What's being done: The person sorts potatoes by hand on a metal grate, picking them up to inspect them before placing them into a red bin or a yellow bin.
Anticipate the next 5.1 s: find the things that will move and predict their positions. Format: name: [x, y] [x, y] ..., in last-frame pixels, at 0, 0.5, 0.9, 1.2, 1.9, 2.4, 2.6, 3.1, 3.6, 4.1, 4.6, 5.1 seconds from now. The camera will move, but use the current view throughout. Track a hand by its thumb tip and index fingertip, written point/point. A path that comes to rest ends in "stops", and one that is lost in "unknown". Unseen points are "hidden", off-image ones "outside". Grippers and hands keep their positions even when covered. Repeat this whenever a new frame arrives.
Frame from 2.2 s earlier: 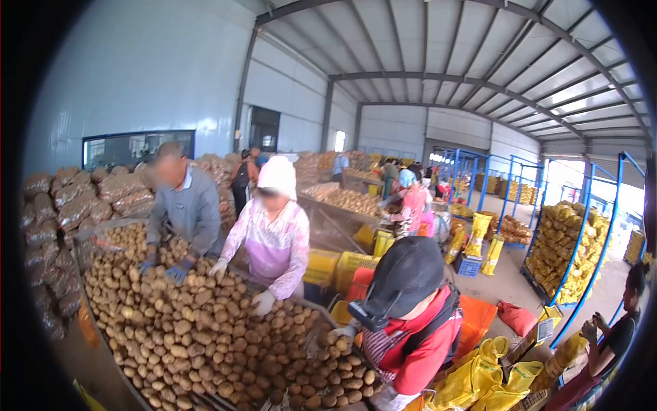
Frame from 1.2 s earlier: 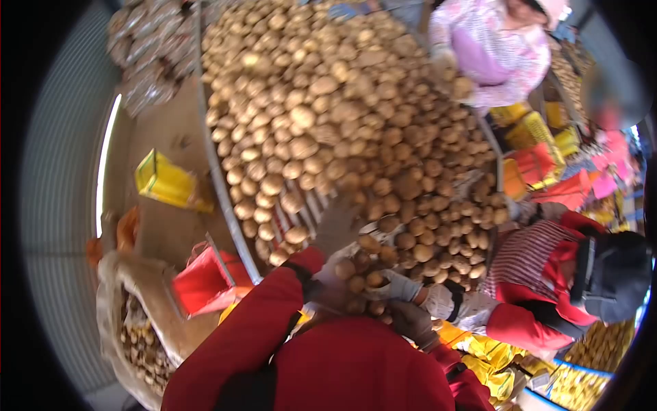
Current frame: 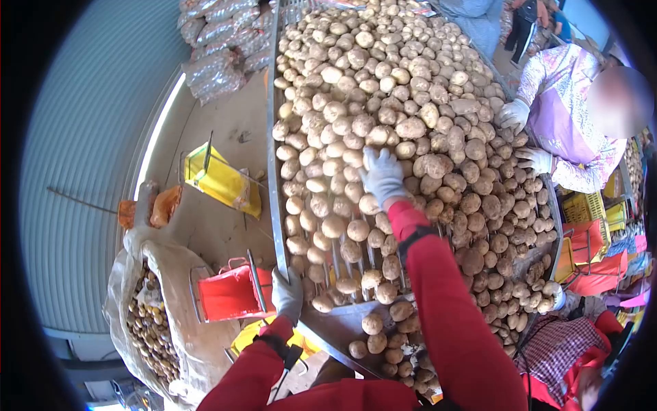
large pale oval potato: hidden [398, 163] [359, 262] [355, 328] [341, 367] [367, 377] [381, 366] [361, 365] [343, 363] [325, 373] [377, 395] outside
round dirt-flecked potato: hidden hidden hidden hidden [433, 279] [433, 279] [433, 279] [433, 279] [403, 278] [377, 281] [388, 350] [387, 372]
left hand: [292, 269]/[281, 268] [292, 268]/[280, 266] [293, 268]/[278, 264] [341, 320]/[347, 302] [344, 382]/[343, 352] [354, 354]/[362, 351] [363, 360]/[368, 351] [365, 352]/[381, 349] [331, 351]/[352, 346] [332, 365]/[332, 337] [390, 377]/[396, 345] [380, 403]/[394, 370]
right hand: [358, 168]/[369, 146] [391, 164]/[403, 153] [344, 272]/[362, 217] [353, 321]/[370, 273] [348, 360]/[349, 340] [345, 392]/[363, 370] [372, 378]/[385, 353] [361, 377]/[369, 365] [412, 287]/[410, 272] [377, 311]/[371, 280] [404, 370]/[396, 353] [391, 390]/[395, 371]

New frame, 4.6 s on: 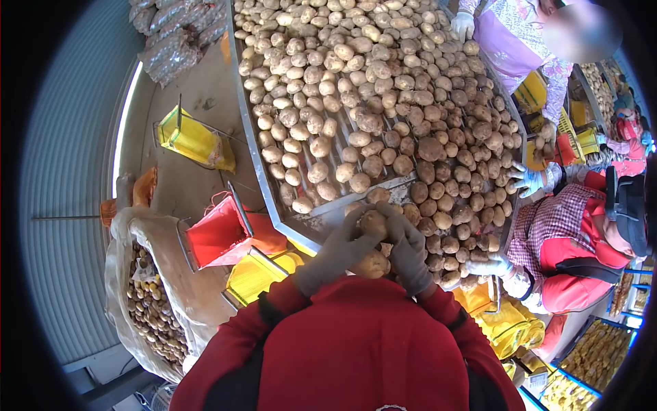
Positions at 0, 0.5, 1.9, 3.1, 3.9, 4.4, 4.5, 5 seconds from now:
large pale oval potato: [371, 264] [359, 286] hidden [278, 290] [296, 277] [309, 255] [299, 261] hidden
round dirt-flecked potato: [372, 224] [376, 244] [364, 241] [290, 253] [314, 241] [358, 253] [352, 246] [359, 240]
left hand: [377, 234]/[376, 206] [373, 258]/[379, 225] [355, 262]/[357, 220] [286, 289]/[287, 266] [303, 280]/[303, 246] [307, 259]/[311, 239] [309, 259]/[308, 234] [328, 238]/[323, 229]
right hand: [389, 224]/[377, 210] [381, 248]/[379, 224] [374, 222]/[365, 220] [271, 264]/[263, 241] [294, 246]/[291, 234] [336, 249]/[331, 228] [336, 248]/[330, 227] [352, 234]/[346, 221]

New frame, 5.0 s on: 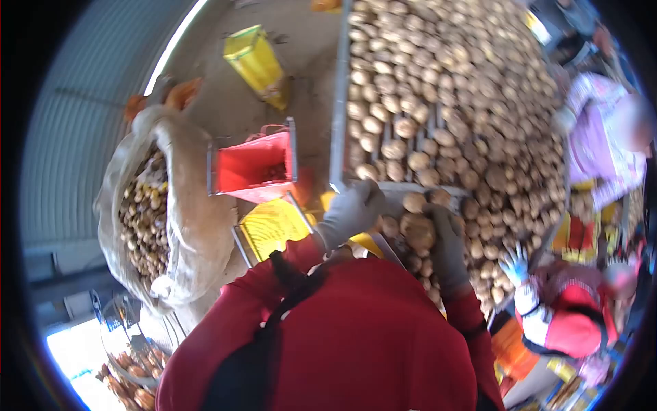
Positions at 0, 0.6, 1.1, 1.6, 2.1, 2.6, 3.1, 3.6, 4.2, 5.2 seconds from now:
large dark brown potato: [496, 177] [496, 177] [496, 177] [496, 177] [496, 177] [468, 217] [451, 222] [435, 227] [375, 238] [305, 255]
left hand: [389, 217]/[385, 206] [260, 222]/[249, 215] [432, 273]/[451, 257] [441, 227]/[446, 216] [378, 196]/[377, 194] [391, 199]/[395, 196] [440, 223]/[444, 209] [424, 209]/[423, 204] [377, 234]/[390, 218] [299, 225]/[315, 224]
right hand: [429, 224]/[427, 210] [417, 256]/[420, 242] [438, 298]/[447, 288] [483, 236]/[495, 223] [485, 223]/[492, 209] [500, 208]/[473, 198] [477, 219]/[456, 208] [438, 243]/[453, 209] [442, 223]/[443, 216] [424, 226]/[426, 209]

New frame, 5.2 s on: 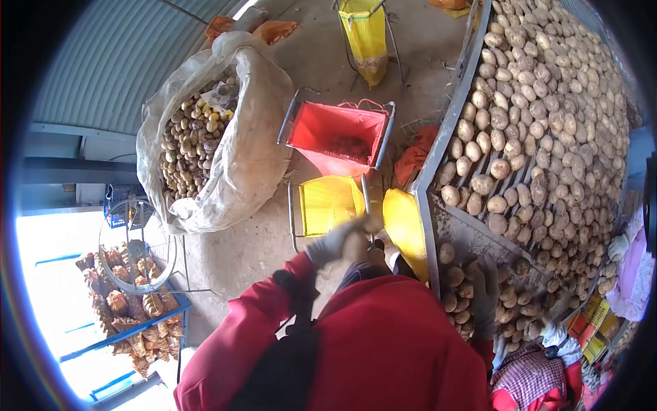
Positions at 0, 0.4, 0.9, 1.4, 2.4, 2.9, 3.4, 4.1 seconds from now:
left hand: [367, 218]/[380, 222] [411, 186]/[410, 158] [493, 304]/[510, 296] [606, 160]/[610, 134] [550, 220]/[554, 213] [569, 158]/[568, 138] [533, 235]/[543, 211] [453, 251]/[466, 242]
right hand: [478, 271]/[486, 256] [437, 280]/[451, 258] [465, 343]/[476, 335] [548, 277]/[558, 267] [557, 307]/[561, 299] [556, 282]/[566, 268] [530, 270]/[554, 263] [459, 307]/[472, 296]

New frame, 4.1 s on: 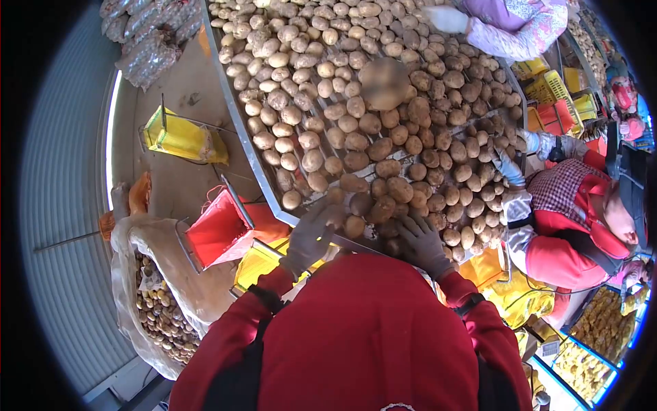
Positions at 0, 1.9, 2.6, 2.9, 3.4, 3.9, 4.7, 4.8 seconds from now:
round tan potato: hidden [307, 163] [309, 167] [301, 199] [322, 212] [341, 224] [267, 254] [265, 260]
left hand: [334, 225]/[333, 209] [265, 272]/[271, 267] [308, 158]/[314, 157] [324, 214]/[307, 183] [330, 200]/[358, 209] [338, 207]/[350, 207] [245, 243]/[271, 231] [249, 248]/[272, 238]
right hand: [402, 244]/[400, 227] [390, 190]/[385, 179] [423, 235]/[421, 222] [406, 225]/[401, 214] [338, 236]/[335, 205] [332, 232]/[331, 210] [376, 208]/[382, 185] [373, 214]/[378, 192]

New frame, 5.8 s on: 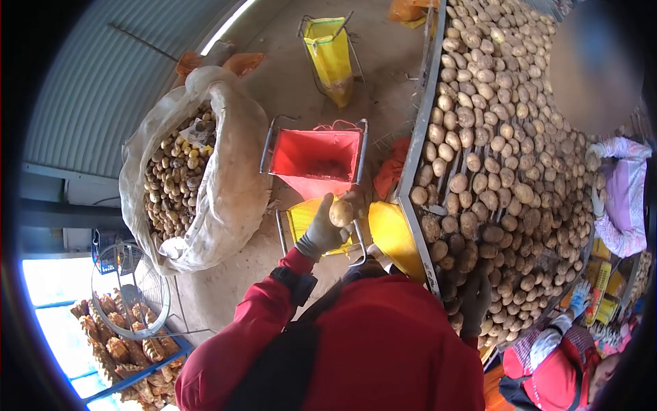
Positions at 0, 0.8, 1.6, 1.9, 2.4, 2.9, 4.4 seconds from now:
left hand: [336, 204]/[354, 201] [419, 232]/[433, 215] [461, 251]/[469, 246] [525, 220]/[536, 204] [509, 267]/[521, 251] [420, 156]/[408, 135] [411, 153]/[395, 148]
right hand: [475, 279]/[479, 271] [455, 316]/[466, 304] [468, 298]/[484, 286] [468, 307]/[482, 297] [537, 251]/[548, 240] [531, 221]/[534, 217] [552, 181]/[560, 174]

